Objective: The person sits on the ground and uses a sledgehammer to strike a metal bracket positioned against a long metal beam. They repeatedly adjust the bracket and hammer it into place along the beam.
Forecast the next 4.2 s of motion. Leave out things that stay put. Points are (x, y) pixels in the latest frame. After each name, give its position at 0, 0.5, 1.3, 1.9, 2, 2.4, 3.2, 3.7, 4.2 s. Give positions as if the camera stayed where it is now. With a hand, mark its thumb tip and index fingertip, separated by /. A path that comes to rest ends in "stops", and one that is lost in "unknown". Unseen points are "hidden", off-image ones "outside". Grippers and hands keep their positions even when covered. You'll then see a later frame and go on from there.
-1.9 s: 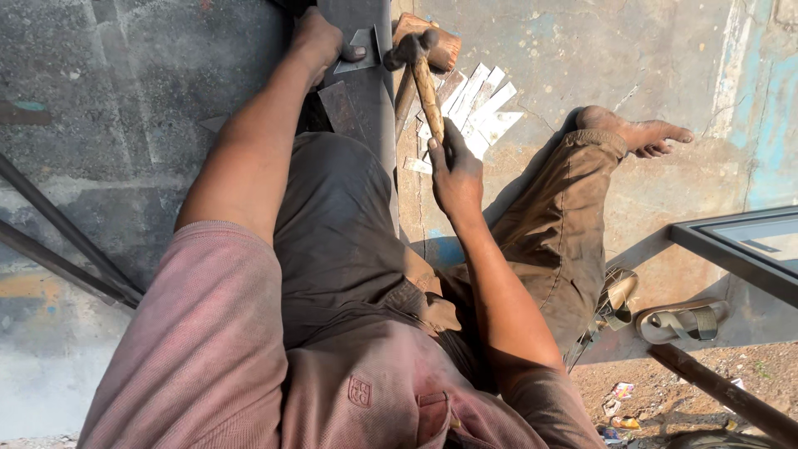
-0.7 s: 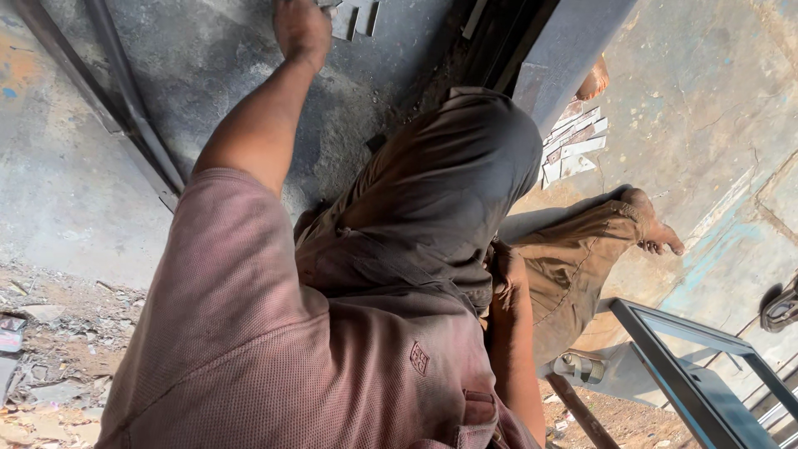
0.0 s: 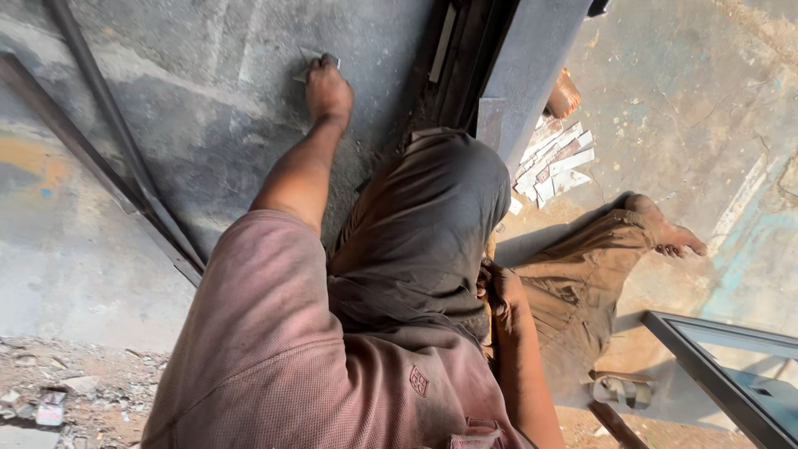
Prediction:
ball-peen hammer with patterned wooden handle: (489, 268) (502, 279) stops
small angled sheet-metal bracket: (318, 59) (282, 129) hidden hidden hidden hidden hidden hidden hidden
small angled sheet-metal bracket: hidden hidden hidden (580, 201) (580, 202) (587, 214) (534, 236) (521, 212) (526, 195)
left hand: (329, 71)/(327, 56) (300, 137)/(309, 111) (367, 164)/(360, 165) (496, 260)/(477, 182) (498, 261)/(480, 183) (511, 261)/(478, 184) (520, 222)/(540, 208) (506, 215)/(505, 186) (526, 211)/(505, 161)
right hand: (482, 255)/(479, 266) (495, 272)/(485, 264) (582, 250)/(591, 249) (583, 211)/(583, 217) (592, 207)/(590, 217) (607, 210)/(615, 225) (547, 262)/(554, 262) (509, 226)/(510, 213) (530, 216)/(533, 203)

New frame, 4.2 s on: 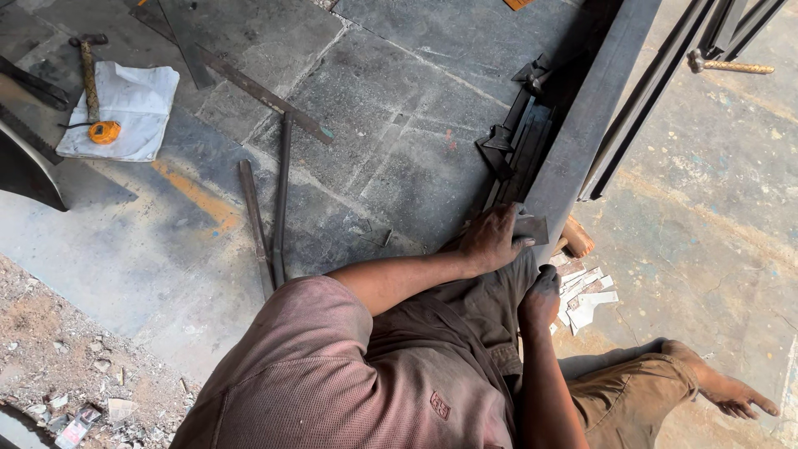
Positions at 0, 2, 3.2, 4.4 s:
large wooden mallet: (569, 239) (541, 242) (586, 219) (616, 280)
small angled sheet-metal bracket: (531, 231) hidden (530, 204) (536, 216)
right hand: (537, 281)/(540, 273) (510, 264)/(511, 271) (561, 276)/(598, 242) (576, 316)/(591, 311)

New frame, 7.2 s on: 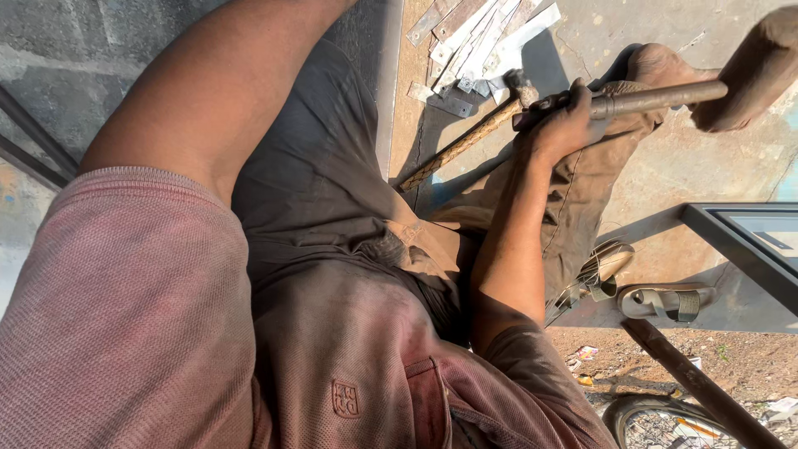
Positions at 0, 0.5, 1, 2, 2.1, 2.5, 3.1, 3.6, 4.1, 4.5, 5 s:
large wooden mallet: (692, 92) (595, 48) (459, 52) (735, 67) (728, 72) (594, 48) (645, 8) (527, 27) (546, 93) (493, 119) (482, 125)
small angled sheet-metal bracket: hidden hidden outside outside outside outside outside outside (443, 68) stops
right hand: (564, 86)/(558, 101) (510, 83)/(509, 90) (420, 119)/(432, 116) (566, 147)/(608, 123) (546, 154)/(587, 124) (528, 145)/(545, 105) (540, 123)/(525, 123) (481, 137)/(483, 147) (503, 130)/(495, 135) (483, 159)/(482, 152) (484, 144)/(487, 148)

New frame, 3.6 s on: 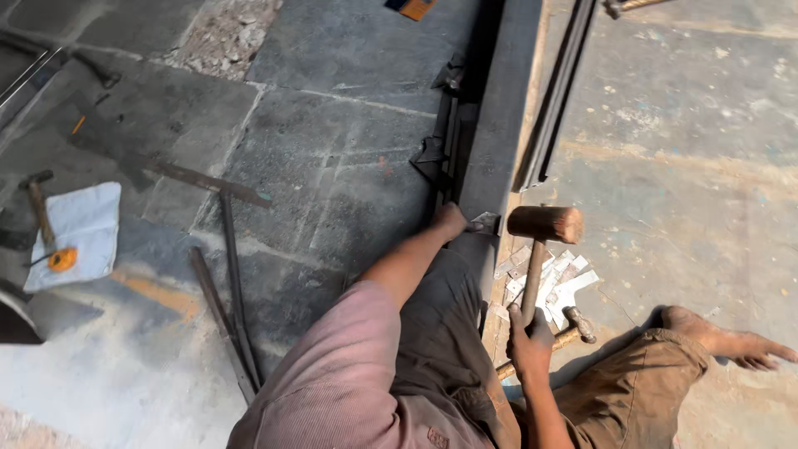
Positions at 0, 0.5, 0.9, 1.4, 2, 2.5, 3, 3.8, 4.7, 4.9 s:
large wooden mallet: (539, 249) (561, 302) (525, 317) (517, 321) (524, 307) (531, 309) (522, 304) (517, 300) (525, 302) (522, 307)
small angled sheet-metal bracket: (484, 224) (493, 258) stops
left hand: (488, 228)/(454, 207) (458, 284)/(438, 252) (455, 387)/(431, 315) (429, 386)/(412, 312) (426, 388)/(411, 318) (437, 401)/(417, 332) (443, 407)/(414, 343) (411, 322)/(385, 291) (450, 193)/(466, 175) (464, 198)/(472, 180)
right hand: (515, 308)/(518, 321) (533, 328)/(527, 332) (518, 347)/(518, 346) (519, 335)/(521, 341) (533, 285)/(546, 305) (551, 261)/(557, 267) (546, 261)/(555, 268) (527, 265)/(534, 272) (543, 256)/(547, 265) (545, 261)/(548, 270)

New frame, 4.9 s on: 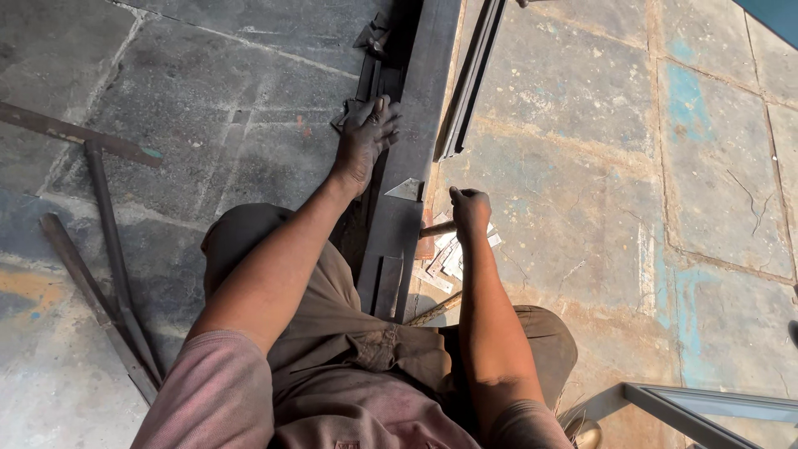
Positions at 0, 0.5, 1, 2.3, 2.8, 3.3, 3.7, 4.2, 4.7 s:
large wooden mallet: (433, 232) (433, 228) (434, 229) (477, 171) (461, 170) (501, 170) (475, 164) (440, 170) (450, 185)
small angled sheet-metal bracket: (404, 190) (404, 190) (404, 190) (404, 190) (392, 177) (393, 182) (394, 186) (393, 192) (378, 189)
left hand: (380, 103)/(386, 96) (401, 112)/(384, 101) (409, 165)/(384, 146) (406, 130)/(393, 119) (385, 163)/(376, 153) unknown
right hand: (452, 188)/(455, 197) (451, 185)/(458, 192) (451, 188)/(457, 198) (469, 201)/(480, 196) (438, 207)/(445, 213) (467, 199)/(457, 207) (466, 191)/(454, 199) (444, 191)/(452, 189) (445, 198)/(453, 207)

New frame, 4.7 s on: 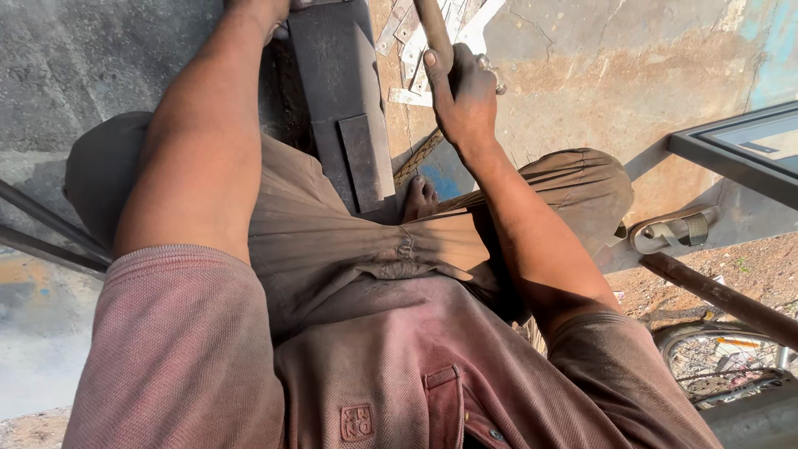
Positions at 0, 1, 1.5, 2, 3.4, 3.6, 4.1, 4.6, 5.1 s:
large wooden mallet: (429, 15) outside outside outside outside outside outside (503, 9) outside
small angled sheet-metal bracket: (318, 4) outside outside outside outside outside outside outside outside
left hand: (310, 8)/outside (303, 4)/outside outside outside outside (316, 5)/outside outside unknown
right hand: (426, 52)/(442, 55) (410, 65)/(431, 3) (467, 85)/(520, 5) (562, 62)/outside (420, 66)/(443, 22) (422, 62)/(443, 29) (433, 53)/(440, 53) (473, 37)/(480, 37) (473, 36)/(477, 48)

